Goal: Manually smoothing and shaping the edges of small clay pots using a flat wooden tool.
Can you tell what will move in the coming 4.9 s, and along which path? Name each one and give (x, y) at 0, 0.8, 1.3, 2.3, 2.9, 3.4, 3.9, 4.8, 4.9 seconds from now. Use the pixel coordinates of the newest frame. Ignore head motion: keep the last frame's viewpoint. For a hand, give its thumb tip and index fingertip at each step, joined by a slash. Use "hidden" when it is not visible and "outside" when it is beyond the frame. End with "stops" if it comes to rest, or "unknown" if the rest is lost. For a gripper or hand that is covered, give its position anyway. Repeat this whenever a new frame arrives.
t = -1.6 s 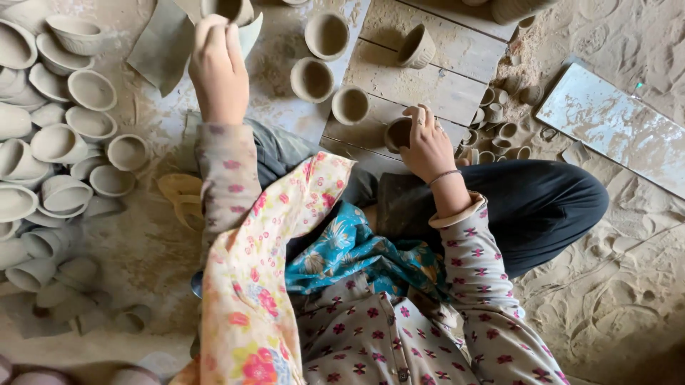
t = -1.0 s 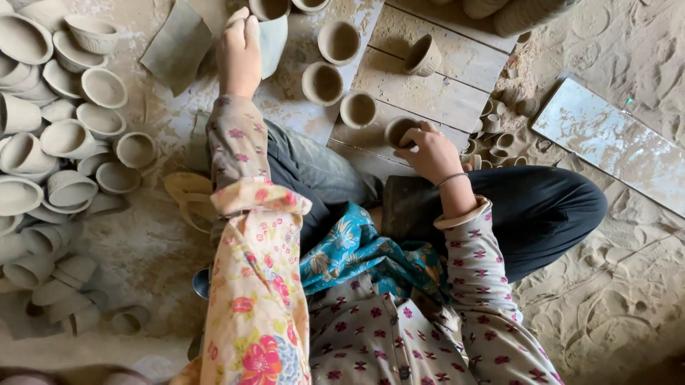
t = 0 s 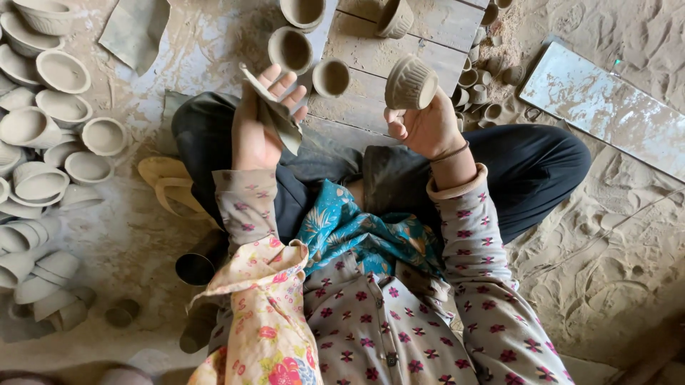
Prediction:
small ribbed clay cup: (411, 83) (414, 99) (393, 102) hidden hidden hidden hidden hidden hidden
grey-green sandpaper sheet: (275, 109) (307, 104) (322, 108) (382, 96) (369, 122) (377, 141) (397, 129) (367, 125) (368, 116)
left hand: (242, 81)/(273, 66) (271, 78)/(295, 73) (287, 87)/(302, 88) (412, 155)/(407, 94) (383, 130)/(381, 95) (396, 163)/(409, 132) (386, 176)/(408, 151) (398, 144)/(403, 113) (379, 122)/(382, 96)
right hand: (422, 76)/(397, 87) (441, 79)/(395, 76) (424, 81)/(390, 61) (410, 103)/(392, 80) (380, 129)/(385, 111) (384, 123)/(383, 113) (400, 109)/(396, 105) (388, 118)/(378, 111) (389, 115)/(378, 112)

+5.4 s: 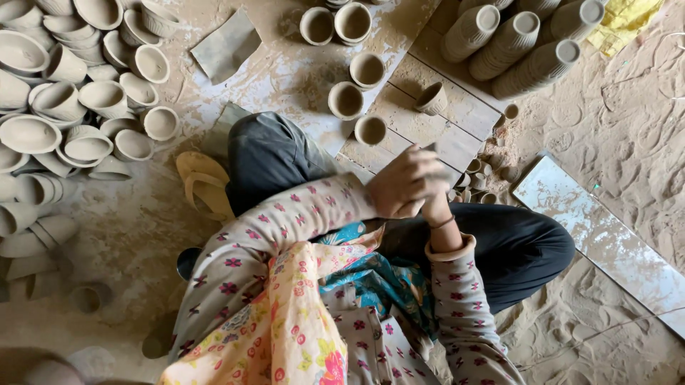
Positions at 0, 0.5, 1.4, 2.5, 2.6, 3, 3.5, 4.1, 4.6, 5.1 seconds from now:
grey-green sandpaper sheet: (433, 171) (427, 181) (406, 167) (432, 180) (430, 157) (433, 157) (411, 157) (414, 162) (438, 169) (425, 158)
left hand: (414, 218)/(441, 204) (414, 210)/(436, 191) (419, 190)/(431, 175) (419, 216)/(443, 206) (423, 211)/(443, 200) (424, 164)/(432, 144) (418, 162)/(423, 148) (427, 185)/(436, 167) (422, 201)/(446, 185) (418, 162)/(426, 146)
right hand: (411, 182)/(406, 170) (412, 188)/(402, 177) (410, 171)/(407, 169) (420, 166)/(416, 163) (416, 170)/(414, 165) (432, 162)/(418, 158) (427, 165)/(417, 162) (421, 171)/(418, 164) (422, 180)/(414, 168) (430, 162)/(418, 162)

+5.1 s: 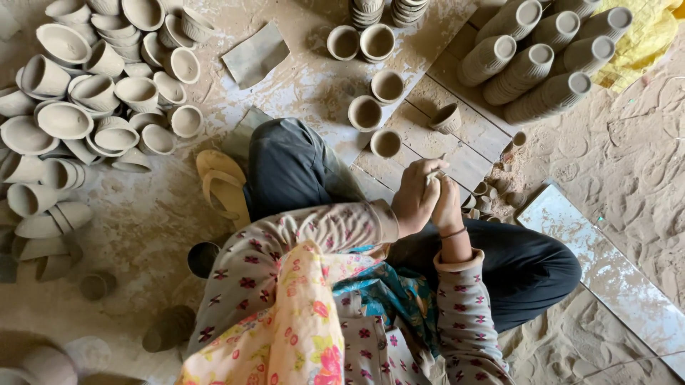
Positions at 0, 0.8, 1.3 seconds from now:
grey-green sandpaper sheet: (433, 174) (454, 182) (427, 165)
left hand: (427, 177)/(435, 162) (435, 201)/(455, 184) (432, 178)/(442, 162)
right hand: (438, 180)/(426, 179) (430, 199)/(424, 188) (435, 178)/(426, 175)

